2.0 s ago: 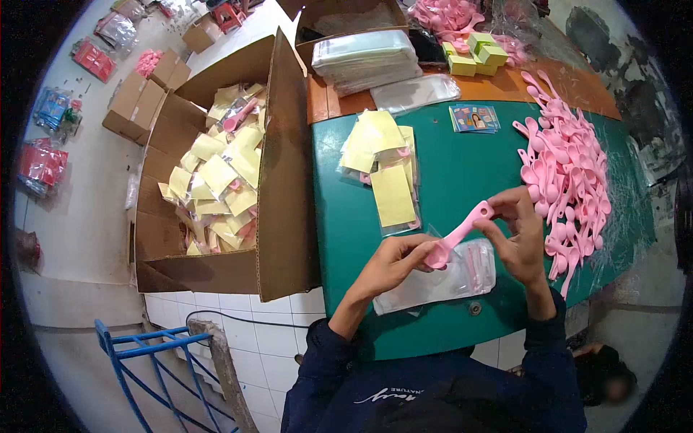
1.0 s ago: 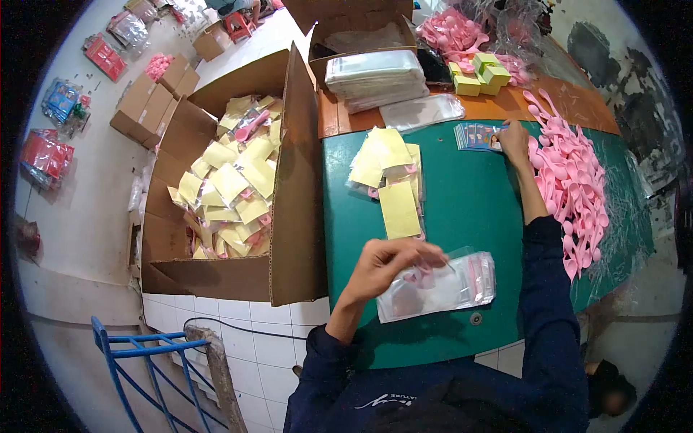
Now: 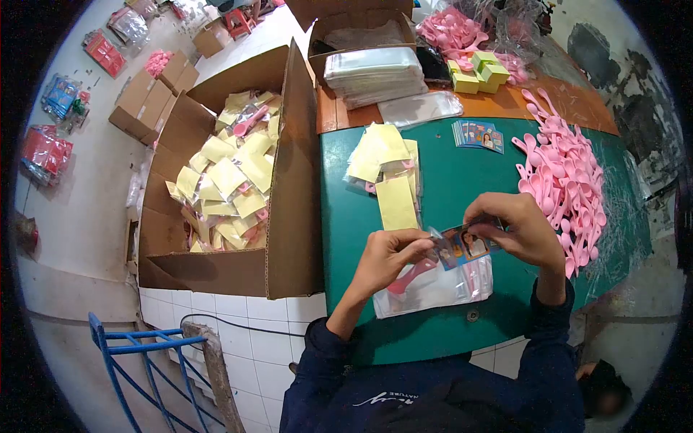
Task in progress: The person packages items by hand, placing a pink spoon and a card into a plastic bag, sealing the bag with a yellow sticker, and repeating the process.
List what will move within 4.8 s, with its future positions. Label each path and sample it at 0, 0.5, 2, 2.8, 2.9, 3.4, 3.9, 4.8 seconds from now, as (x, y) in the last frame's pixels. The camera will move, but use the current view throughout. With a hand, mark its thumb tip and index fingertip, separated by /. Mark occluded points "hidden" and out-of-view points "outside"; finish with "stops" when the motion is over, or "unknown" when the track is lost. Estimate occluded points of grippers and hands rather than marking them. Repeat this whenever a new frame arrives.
pink plastic spoon: (412, 276) (425, 264) (441, 278) (444, 264) (452, 270) (439, 283) (434, 290) (440, 301)
clear plastic bag: (420, 264) (433, 261) (447, 270) (448, 261) (445, 260) (429, 270) (425, 274) (429, 289)
picture card with yellow back: (463, 245) (449, 252) (453, 264) (440, 255) (434, 243) (429, 253) (426, 257) (428, 271)
left hand: (428, 241)/(432, 246) (437, 250)/(438, 239) (418, 289)/(421, 240) (406, 280)/(387, 240) (411, 295)/(394, 256) (411, 316)/(404, 284) (411, 309)/(399, 277) (399, 320)/(401, 303)
right hand: (474, 234)/(471, 220) (454, 247)/(462, 230) (470, 261)/(482, 252) (466, 263)/(468, 256) (452, 284)/(455, 263) (425, 328)/(428, 316) (433, 346)/(435, 337) (445, 317)/(446, 308)

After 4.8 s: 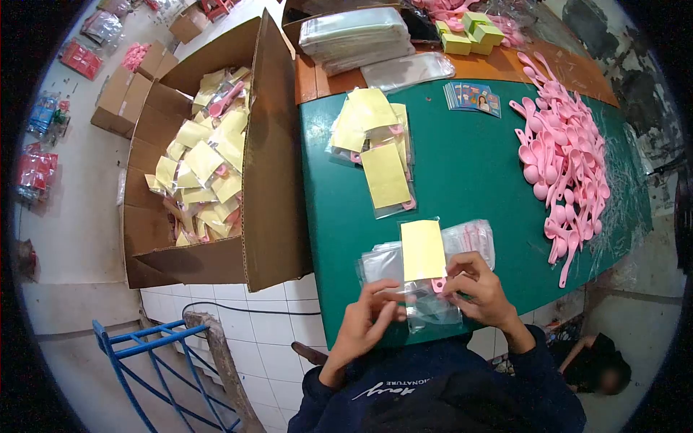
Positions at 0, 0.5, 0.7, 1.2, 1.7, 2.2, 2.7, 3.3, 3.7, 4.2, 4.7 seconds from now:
pink plastic spoon: (439, 283) (444, 292) (443, 293) (443, 295) (369, 186) stops
clear plastic bag: (426, 271) (426, 266) (427, 267) (427, 269) (351, 163) stops
picture card with yellow back: (423, 250) (426, 259) (427, 260) (426, 263) (350, 156) stops
pink plastic spoon: hidden hidden hidden hidden hidden (556, 154) (479, 208) (466, 220) (452, 221) (408, 244) (401, 245)
clear plastic bag: hidden hidden hidden hidden (438, 259) (433, 258) (414, 225) (433, 239) (430, 235) (415, 231) (415, 223)
left hand: (394, 304)/(395, 285) (418, 311)/(415, 303) (419, 307)/(415, 304) (419, 307)/(416, 281) (427, 246)/(422, 225) (440, 235)/(433, 227) (427, 224)/(422, 206) (439, 236)/(445, 215) (433, 223)/(450, 231) (413, 205)/(436, 210) (404, 199)/(427, 197)
right hand: (445, 298)/(445, 289) (450, 294)/(451, 293) (451, 291)/(455, 287) (454, 292)/(450, 277) (532, 172)/(527, 160) (556, 153)/(545, 145) (486, 212)/(484, 190) (472, 218)/(473, 187) (473, 210)/(460, 170) (454, 208)/(436, 206) (483, 100)/(483, 86)

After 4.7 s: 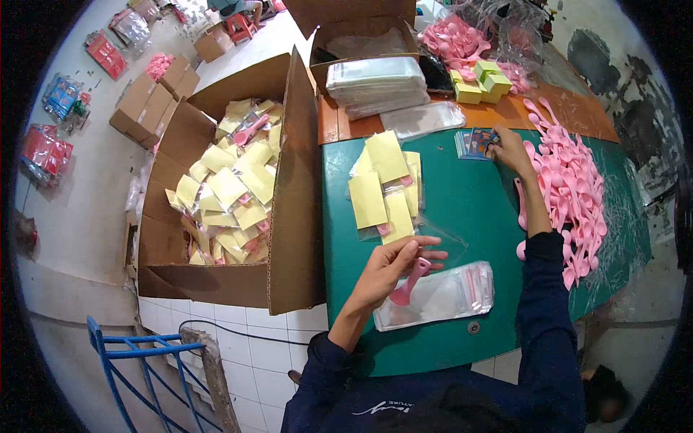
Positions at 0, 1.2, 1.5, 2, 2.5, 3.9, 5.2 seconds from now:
pink plastic spoon: (412, 281) (442, 290) (444, 293) (473, 281) (456, 283) (453, 294) (452, 329)
clear plastic bag: (424, 263) (449, 281) (450, 285) (459, 271) (443, 271) (441, 286) (439, 303)
picture card with yellow back: (488, 144) (454, 276) (444, 280) (447, 255) (442, 254) (440, 265) (439, 296)
left hand: (417, 242)/(436, 241) (423, 296)/(428, 250) (418, 294)/(418, 246) (415, 299)/(397, 260) (423, 321)/(416, 288) (424, 309)/(437, 304) (427, 337)/(424, 319)
right hand: (490, 149)/(490, 135) (466, 277)/(475, 270) (472, 280)/(472, 271) (468, 285)/(474, 267) (438, 331)/(439, 316) (486, 299)/(486, 265) (454, 330)/(457, 314)

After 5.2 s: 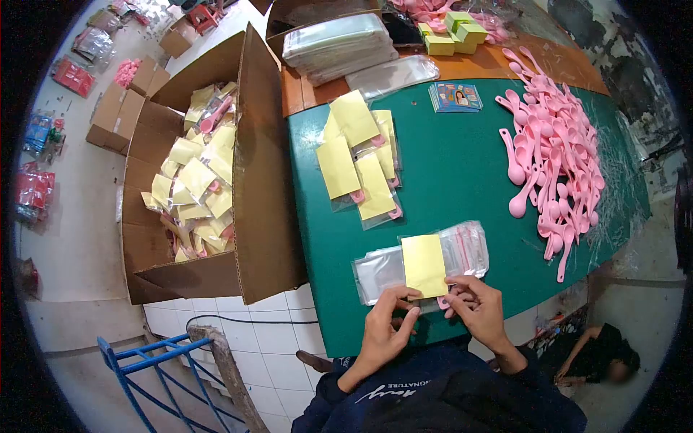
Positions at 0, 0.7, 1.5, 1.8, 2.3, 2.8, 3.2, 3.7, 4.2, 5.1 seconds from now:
clear plastic bag: (339, 173) (315, 149) (311, 154) stops
picture card with yellow back: (338, 167) (312, 144) (307, 148) stops
pink plastic spoon: (443, 301) (406, 222) (362, 140) stops
clear plastic bag: (426, 273) (341, 131) stops
picture card with yellow back: (424, 265) (338, 124) stops
pink plastic spoon: (512, 157) (512, 157) (511, 154) (497, 204) (475, 237) (465, 239) (469, 233) (441, 252) (392, 260) (384, 270)
clear plastic bag: hidden (421, 262) (425, 260) (425, 265) (416, 268) (412, 266) (416, 269) (413, 268) (387, 263) (388, 268)
picture card with yellow back: (459, 97) (459, 97) (459, 97) (459, 97) (459, 97) (459, 97) (459, 97) (459, 97) (459, 97) (443, 204)
bagged spoon with yellow card: (376, 191) (359, 167) (350, 167) stops
bagged spoon with yellow card: (355, 120) (323, 96) (316, 92) stops
bagged spoon with yellow card: (386, 140) (366, 106) stops
left hand: (418, 310)/(413, 291) (369, 182)/(344, 141) (435, 248)/(435, 234) (429, 245)/(425, 237) (427, 249)/(423, 239) (426, 259)/(421, 238) (424, 256)/(420, 233) (420, 240)/(424, 219) (376, 220)/(399, 220) (385, 220)/(404, 219)
right hand: (447, 301)/(448, 282) (364, 160)/(358, 121) (507, 147)/(508, 138) (512, 176)/(509, 159) (488, 215)/(493, 196) (485, 220)/(491, 205) (503, 217)/(510, 201) (461, 232)/(468, 209) (443, 106)/(439, 113) (467, 194)/(460, 178)

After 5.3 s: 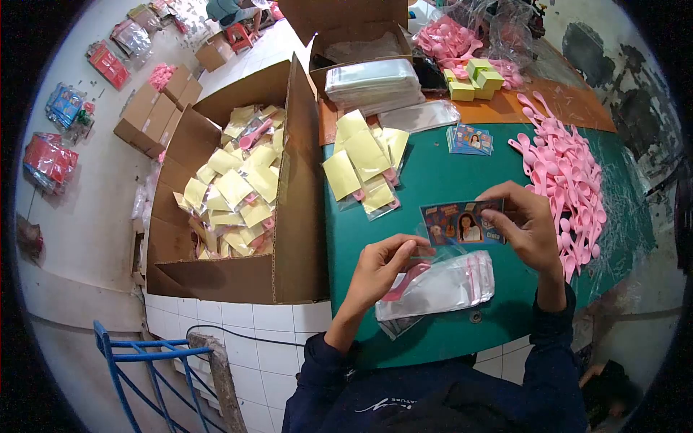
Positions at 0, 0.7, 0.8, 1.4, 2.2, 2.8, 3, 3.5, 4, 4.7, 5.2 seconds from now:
pink plastic spoon: (406, 281) (415, 285) (415, 288) (426, 284) (438, 274) (435, 271) (435, 270) (438, 273) (443, 282) (434, 289) (427, 303)
clear plastic bag: (408, 284) (418, 285) (420, 285) (434, 274) (426, 263) (424, 259) (424, 258) (426, 262) (432, 272) (426, 277) (415, 293)
picture card with yellow back: (463, 223) (456, 256) (451, 263) (428, 270) (426, 244) (425, 240) (425, 240) (426, 244) (429, 254) (426, 258) (415, 273)
left hand: (413, 242)/(426, 246) (423, 252)/(433, 245) (428, 255)/(438, 245) (401, 282)/(397, 243) (407, 307)/(393, 275) (414, 298)/(407, 269) (417, 303)/(410, 271) (413, 307)/(404, 271) (424, 307)/(410, 273) (412, 313)/(425, 308) (405, 327)/(405, 309)
right hand: (483, 219)/(478, 207) (470, 250)/(468, 235) (461, 257)/(463, 242) (454, 269)/(463, 259) (436, 315)/(434, 297) (432, 308)/(431, 295) (433, 304)/(432, 292) (422, 314)/(426, 301) (446, 339)/(444, 326) (443, 311)/(443, 290) (437, 322)/(436, 311)

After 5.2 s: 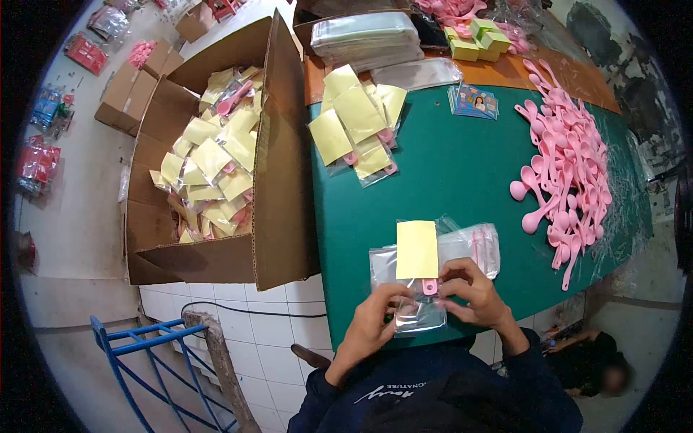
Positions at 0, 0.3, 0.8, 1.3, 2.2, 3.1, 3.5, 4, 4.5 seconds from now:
pink plastic spoon: (430, 285) (438, 295) (438, 298) (446, 255) (419, 156) stops
clear plastic bag: (418, 274) (424, 267) (425, 270) (430, 220) (413, 132) stops
picture card with yellow back: (417, 250) (424, 259) (424, 262) (428, 213) (413, 125) stops
pink plastic spoon: hidden hidden hidden hidden (477, 220) (452, 253) (422, 251) (413, 249) (415, 255)
clear plastic bag: hidden hidden hidden (453, 260) (421, 253) (442, 249) (434, 229) (425, 226) (427, 248)
picture card with yellow back: (478, 102) (478, 102) (478, 102) (478, 102) (478, 102) (478, 102) (478, 102) (482, 100) (491, 217)
left hand: (405, 310)/(405, 290) (420, 314)/(411, 305) (415, 303)/(406, 297) (424, 264)/(416, 224) (435, 239)/(425, 223) (446, 236)/(450, 217) (422, 212)/(441, 217) (409, 209)/(429, 209) (424, 221)/(440, 226)
right hand: (441, 305)/(440, 293) (446, 307)/(449, 300) (448, 294)/(455, 292) (499, 258)/(494, 239) (486, 227)/(483, 218) (480, 227)/(479, 211) (481, 167)/(464, 165) (494, 96)/(495, 86) (502, 209)/(484, 187)

